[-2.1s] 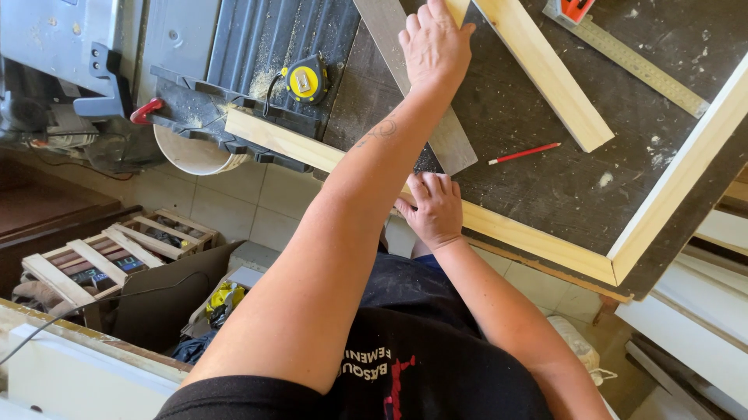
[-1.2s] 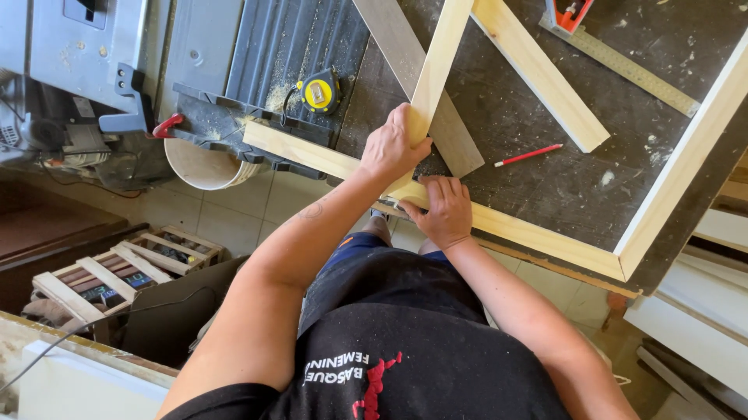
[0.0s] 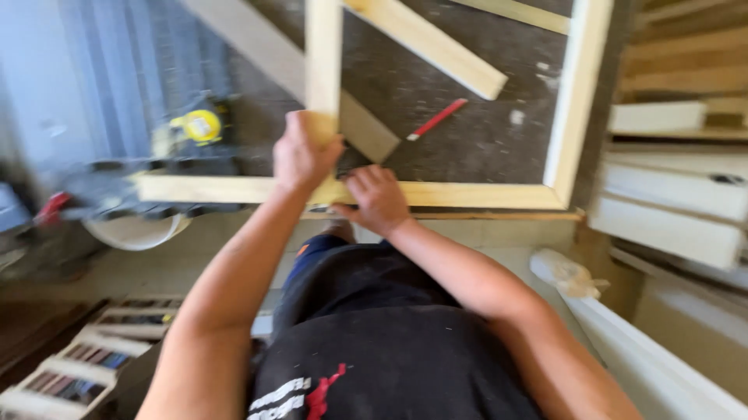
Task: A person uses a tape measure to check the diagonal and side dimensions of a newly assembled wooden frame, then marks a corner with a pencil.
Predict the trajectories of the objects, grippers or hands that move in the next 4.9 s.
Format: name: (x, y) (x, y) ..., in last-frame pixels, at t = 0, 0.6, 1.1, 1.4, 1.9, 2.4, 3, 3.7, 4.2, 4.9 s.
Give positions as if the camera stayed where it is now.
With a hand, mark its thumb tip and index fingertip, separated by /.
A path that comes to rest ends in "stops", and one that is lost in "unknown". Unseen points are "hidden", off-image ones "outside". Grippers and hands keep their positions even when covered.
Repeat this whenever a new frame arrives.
long mitered pine strip: (324, 64) (319, 63) (315, 66) (314, 67) (312, 67) (304, 64) (302, 65) (282, 63) (295, 59) (301, 71)
left hand: (337, 140)/(309, 122) (347, 141)/(320, 126) (346, 140)/(321, 127) (346, 140)/(320, 126) (347, 140)/(320, 124) (345, 139)/(318, 126) (347, 139)/(314, 116) (348, 158)/(312, 111) stops

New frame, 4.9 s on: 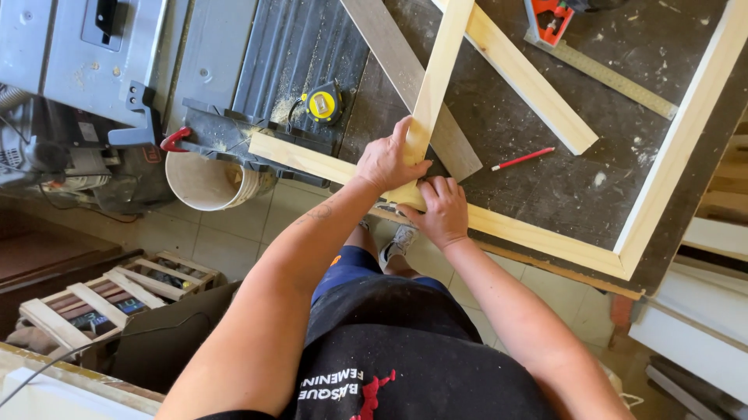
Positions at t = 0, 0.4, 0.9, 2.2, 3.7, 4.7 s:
long mitered pine strip: (439, 68) (439, 70) (442, 72) (444, 92) stops
yellow and black tape measure: (324, 104) (324, 104) (324, 104) (324, 104) (421, 276) (481, 332)
left hand: (428, 170)/(411, 122) (428, 169)/(411, 122) (430, 167)/(412, 123) (413, 151)/(398, 116) (417, 270)/(412, 250) (472, 340)/(471, 312)
right hand: (399, 208)/(420, 187) (400, 207)/(421, 188) (400, 207)/(421, 191) (398, 208)/(424, 189) (411, 304)/(412, 250) (461, 352)/(474, 319)

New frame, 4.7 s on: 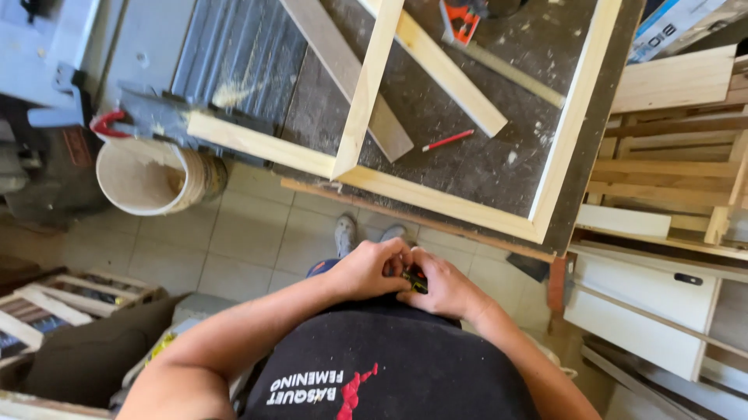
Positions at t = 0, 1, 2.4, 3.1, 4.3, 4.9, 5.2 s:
yellow and black tape measure: (414, 279) (505, 264) (585, 262) (586, 254) (598, 256) (585, 240) (582, 243)
left hand: (407, 288)/(406, 263) (489, 268)/(478, 258) (406, 194)/(409, 204) (383, 184)/(390, 192) (386, 182)/(383, 183) (372, 180)/(375, 187) (372, 180)/(374, 186)
right hand: (397, 299)/(408, 271) (492, 283)/(497, 252) (565, 245)/(560, 254) (564, 238)/(558, 246) (574, 245)/(568, 245) stops

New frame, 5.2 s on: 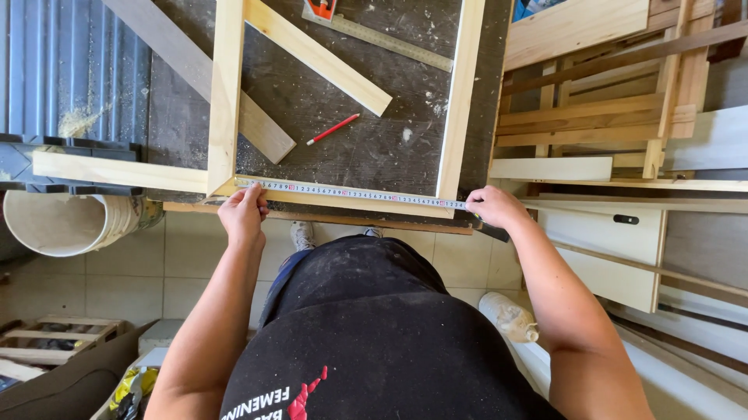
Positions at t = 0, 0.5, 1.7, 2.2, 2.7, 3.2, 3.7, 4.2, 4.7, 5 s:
yellow and black tape measure: (478, 212) (469, 213) (485, 228) (476, 216) (474, 213) (473, 213) (467, 214) (471, 226) (464, 225) (463, 225)
left hand: (258, 185)/(262, 190) (250, 188)/(251, 192) (272, 190)/(274, 192) (257, 188)/(261, 195) stops
right hand: (468, 211)/(468, 215) (453, 205)/(453, 207) (471, 219)/(473, 214) (465, 215)/(464, 218) (465, 211)/(464, 217) (462, 212)/(462, 217) (458, 204)/(457, 211) (466, 208)/(466, 214) stops

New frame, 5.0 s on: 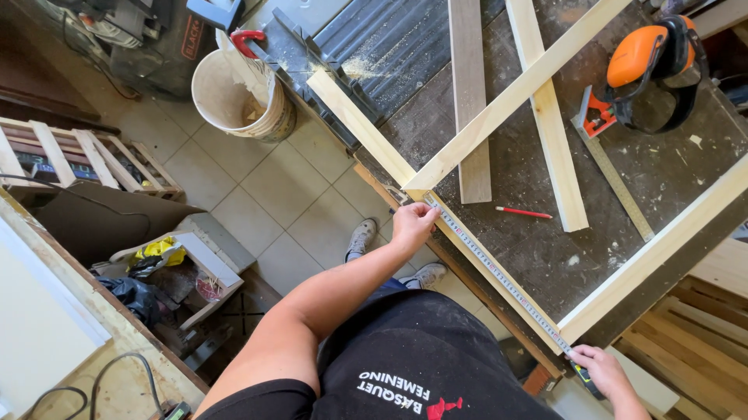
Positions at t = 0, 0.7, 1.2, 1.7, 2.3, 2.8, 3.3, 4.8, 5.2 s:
yellow and black tape measure: (586, 376) (594, 379) (596, 378) (598, 375) (602, 377) (599, 368) stops
left hand: (438, 209)/(435, 224) (445, 209)/(444, 224) (446, 209)/(444, 225) (448, 207)/(449, 220) (450, 208)/(450, 220) (443, 207)/(441, 213) stops
right hand: (571, 350)/(565, 357) (577, 353)/(568, 355) (577, 351)/(568, 351) (580, 352)/(569, 355) (586, 355)/(574, 358) stops

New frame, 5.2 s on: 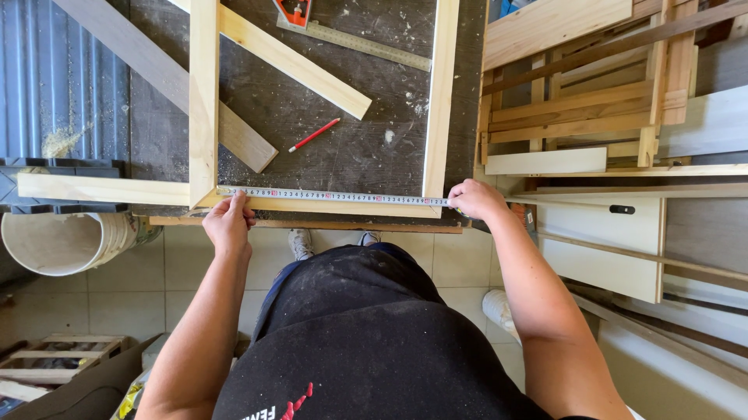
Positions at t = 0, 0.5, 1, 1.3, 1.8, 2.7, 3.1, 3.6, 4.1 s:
yellow and black tape measure: (462, 207) (456, 209) (455, 224) (455, 226) (452, 229) (449, 233) (374, 225) (336, 168) (347, 167)
left hand: (241, 193)/(247, 199) (241, 198)/(244, 200) (240, 200)/(251, 209) (238, 202)/(246, 212) (240, 202)/(245, 215) (252, 212)/(256, 227) (318, 235)/(318, 237) (305, 158)/(300, 149) (305, 148)/(297, 148)
right hand: (451, 211)/(450, 211) (445, 202)/(445, 201) (454, 206)/(453, 213) (454, 206)/(453, 213) (454, 206)/(454, 214) (451, 210)/(452, 217) (371, 215)/(372, 215) (337, 175)/(335, 161) (295, 197)/(290, 180)

